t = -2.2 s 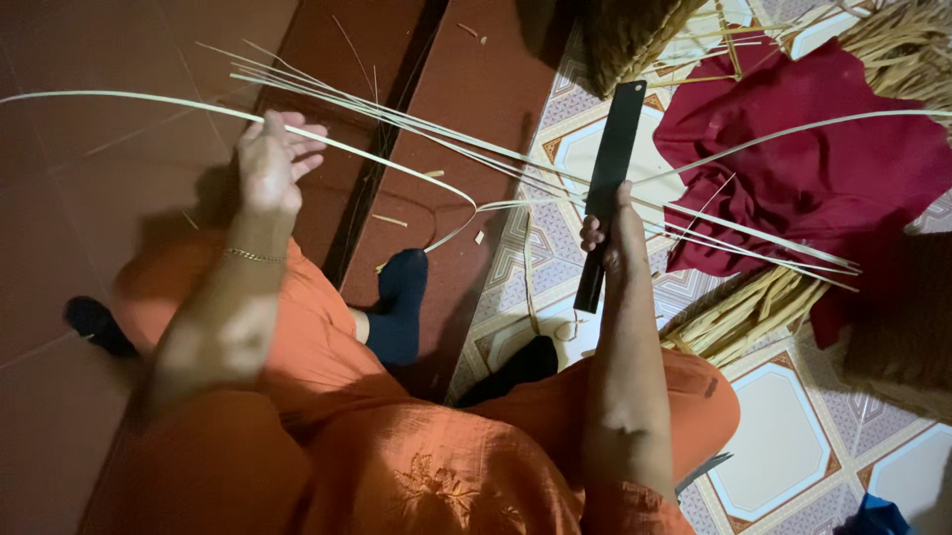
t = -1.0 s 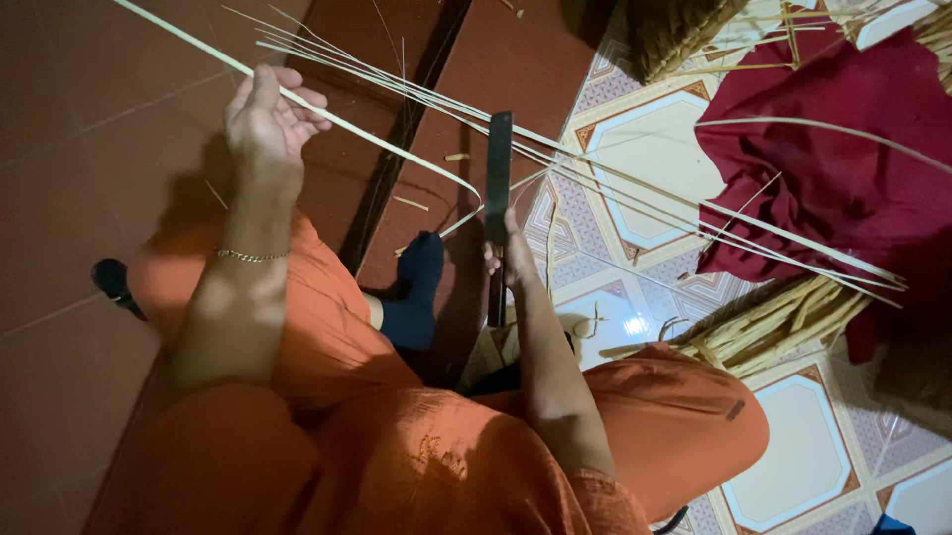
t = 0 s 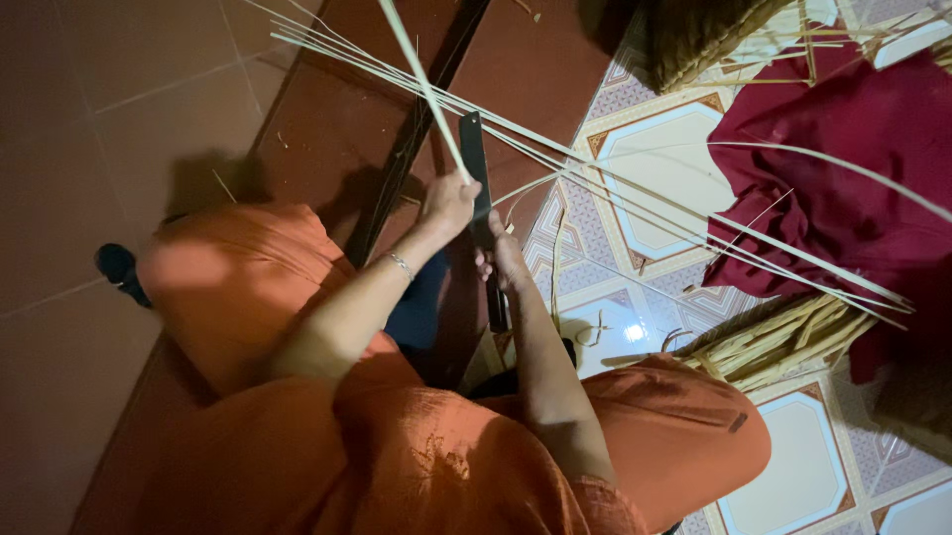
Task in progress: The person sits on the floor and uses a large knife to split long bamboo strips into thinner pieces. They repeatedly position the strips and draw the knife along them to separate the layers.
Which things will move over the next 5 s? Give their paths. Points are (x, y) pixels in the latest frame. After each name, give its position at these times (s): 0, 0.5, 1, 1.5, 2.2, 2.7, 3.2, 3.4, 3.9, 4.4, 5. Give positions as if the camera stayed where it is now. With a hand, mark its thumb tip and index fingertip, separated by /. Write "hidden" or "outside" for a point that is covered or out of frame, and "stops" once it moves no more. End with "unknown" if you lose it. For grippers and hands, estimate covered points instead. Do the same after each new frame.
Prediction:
large cleaver knife with wooden handle: (480, 208) (507, 211) (490, 206) (497, 181) (462, 222) (482, 228) (623, 164) (637, 162) (721, 113) (814, 61) (757, 23)
long thin bamboo strip: (424, 82) (355, 104) (373, 64) (584, 67) (588, 33) (512, 46) outside outside (530, 128) (441, 137) (678, 127)
long thin bamboo strip: (729, 144) (711, 213) (748, 186) (768, 148) (817, 22) (875, 254) stops
left hand: (477, 186)/(474, 189) (414, 160)/(416, 164) (503, 147)/(502, 149) (575, 165)/(566, 139) (595, 59)/(584, 100) (469, 90)/(446, 107) outside (457, 7)/(477, 3) (498, 137)/(500, 138) (391, 130)/(391, 126) (553, 124)/(559, 111)
right hand: (495, 210)/(476, 243) (523, 213)/(495, 231) (500, 204)/(490, 239) (516, 190)/(500, 230) (472, 215)/(466, 241) (502, 239)/(497, 254) (646, 200)/(580, 175) (663, 179)/(602, 159) (777, 102)/(691, 143) (785, 101)/(747, 110) (676, 84)/(668, 74)

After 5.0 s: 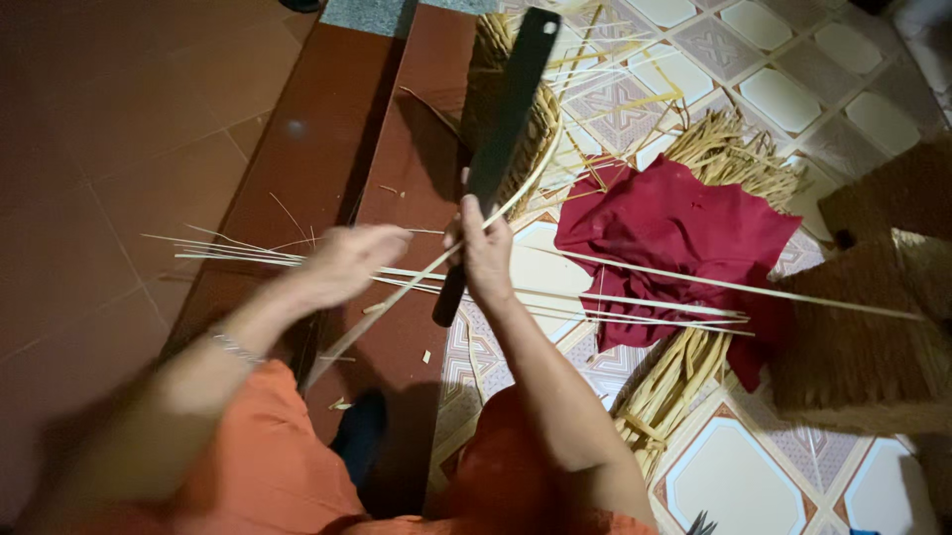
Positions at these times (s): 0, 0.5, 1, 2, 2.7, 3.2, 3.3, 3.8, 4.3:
large cleaver knife with wooden handle: (498, 156) (463, 198) (536, 173) (425, 227) (471, 204) (517, 188) (502, 190) (456, 213) (516, 194)
long thin bamboo strip: (483, 226) (402, 177) (300, 137) (479, 218) (459, 228) (467, 219) (451, 224) (483, 217) (431, 227)
left hand: (397, 249)/(402, 239) (387, 201)/(392, 204) (290, 167)/(297, 160) (402, 249)/(403, 249) (396, 258)/(389, 262) (349, 253)/(351, 256) (364, 256)/(372, 251) (413, 252)/(413, 252) (351, 252)/(352, 252)
right hand: (468, 201)/(463, 196) (486, 217)/(469, 212) (537, 211)/(537, 206) (448, 258)/(449, 233) (492, 234)/(490, 214) (528, 217)/(532, 205) (512, 222)/(520, 209) (476, 242)/(481, 223) (527, 219)/(533, 208)

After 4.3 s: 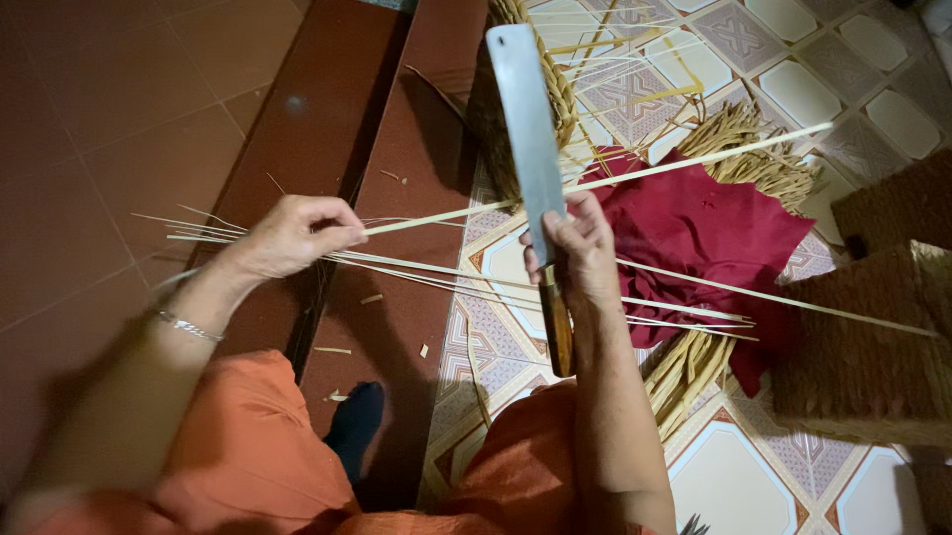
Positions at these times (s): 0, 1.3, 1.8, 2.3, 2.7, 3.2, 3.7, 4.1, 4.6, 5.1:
large cleaver knife with wooden handle: (538, 186) (510, 176) (448, 207) (511, 178) (508, 220) (523, 260) (513, 234) (541, 220) (572, 188) (568, 191)
long thin bamboo strip: (446, 215) (370, 217) (331, 253) (311, 244) (258, 202) (253, 230) (221, 201) (242, 266) (254, 326) (243, 249)
left hand: (361, 238)/(361, 237) (325, 229)/(325, 231) (403, 238)/(402, 227) (380, 222)/(379, 225) (376, 191)/(374, 192) (392, 188)/(393, 193) (410, 195)/(396, 204) (419, 197)/(415, 208) (437, 218)/(439, 226) (449, 228)/(448, 236)
right hand: (548, 213)/(555, 201) (522, 206)/(527, 192) (463, 230)/(470, 214) (520, 200)/(519, 186) (507, 227)/(521, 206) (519, 208)/(522, 208) (544, 216)/(494, 222) (549, 228)/(529, 239) (593, 226)/(541, 237) (586, 231)/(523, 220)

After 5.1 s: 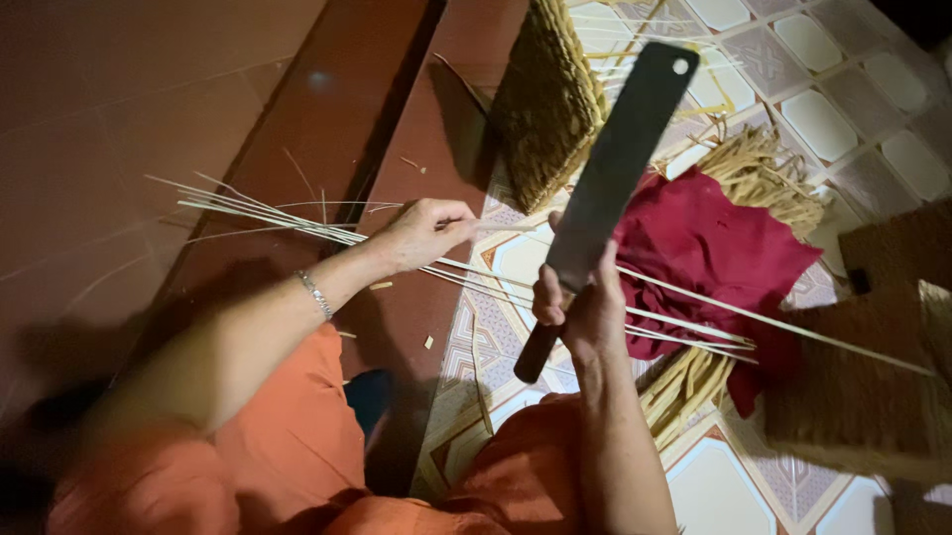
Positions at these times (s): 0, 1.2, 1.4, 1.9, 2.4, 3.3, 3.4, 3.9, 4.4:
large cleaver knife with wooden handle: (599, 201) (557, 210) (556, 215) (567, 216) (578, 216) (586, 217) (586, 217) (577, 219) (572, 223)
long thin bamboo strip: (268, 229) (259, 237) (239, 231) (241, 227) (242, 234) (257, 259) (258, 259) (258, 236) (257, 234)
left hand: (473, 227)/(470, 234) (491, 244)/(486, 244) (491, 246)/(488, 246) (498, 252)/(490, 251) (501, 258)/(492, 260) (508, 261)/(497, 263) (508, 261)/(499, 263) (506, 263)/(493, 266) (507, 266)/(489, 267)
right hand: (614, 243)/(550, 225) (582, 253)/(514, 244) (583, 264)/(514, 283) (590, 270)/(514, 286) (596, 274)/(514, 266) (593, 285)/(514, 265) (594, 284)/(514, 266) (595, 279)/(511, 270) (587, 276)/(511, 282)

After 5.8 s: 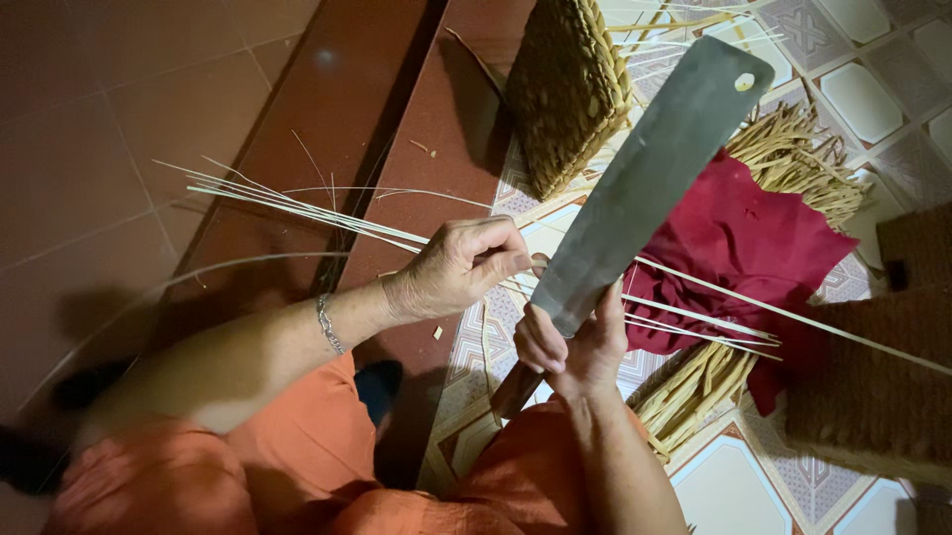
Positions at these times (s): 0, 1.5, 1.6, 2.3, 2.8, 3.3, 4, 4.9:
large cleaver knife with wooden handle: (622, 215) (609, 218) (610, 218) (614, 206) (604, 218) (612, 223) (652, 249) (622, 260)
long thin bamboo strip: (268, 257) (270, 221) (271, 222) (272, 229) (280, 228) (293, 249) (127, 349) (325, 304)
left hand: (530, 262)/(516, 263) (531, 269)/(513, 267) (533, 270)/(511, 268) (523, 264)/(505, 264) (527, 266)/(498, 267) (543, 265)/(519, 268) (561, 281)/(557, 274) (600, 293)/(582, 300)
right hand: (627, 279)/(531, 264) (619, 280)/(532, 282) (619, 276)/(530, 283) (624, 274)/(535, 270) (625, 264)/(543, 277) (634, 265)/(554, 279) (675, 284)/(614, 295) (645, 294)/(603, 318)

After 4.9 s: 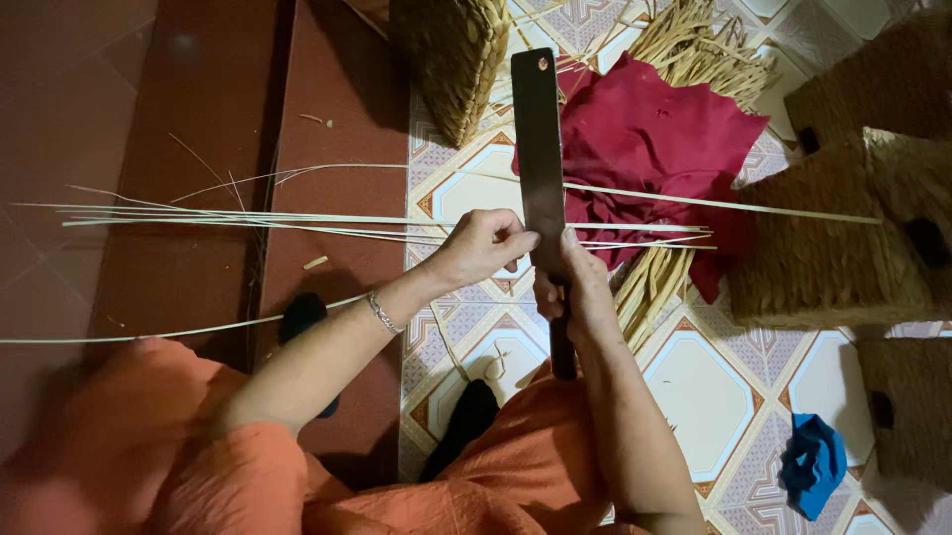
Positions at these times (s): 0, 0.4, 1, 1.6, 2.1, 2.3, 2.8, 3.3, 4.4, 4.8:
large cleaver knife with wooden handle: (544, 201) (563, 197) (657, 187) (706, 193) (495, 227) (480, 231) (490, 231) (534, 200) (532, 186) (482, 210)
long thin bamboo strip: (253, 321) (246, 322) (347, 303) (358, 302) (356, 302) (352, 306) (350, 307) (277, 316) (369, 295) (403, 278)
left hand: (535, 238)/(520, 250) (493, 249)/(486, 256) (381, 241)/(383, 240) (310, 213)/(316, 211) (347, 212)/(345, 217) (323, 200)/(352, 191) (461, 214)/(465, 216) (367, 215)/(378, 212) (358, 186)/(372, 191) (421, 201)/(420, 182)
right hand: (574, 229)/(541, 263) (590, 218)/(548, 242) (680, 209)/(627, 225) (722, 229)/(656, 218) (510, 230)/(496, 255) (496, 233)/(492, 262) (507, 226)/(498, 260) (556, 204)/(519, 223) (553, 206)/(509, 232) (503, 216)/(486, 251)

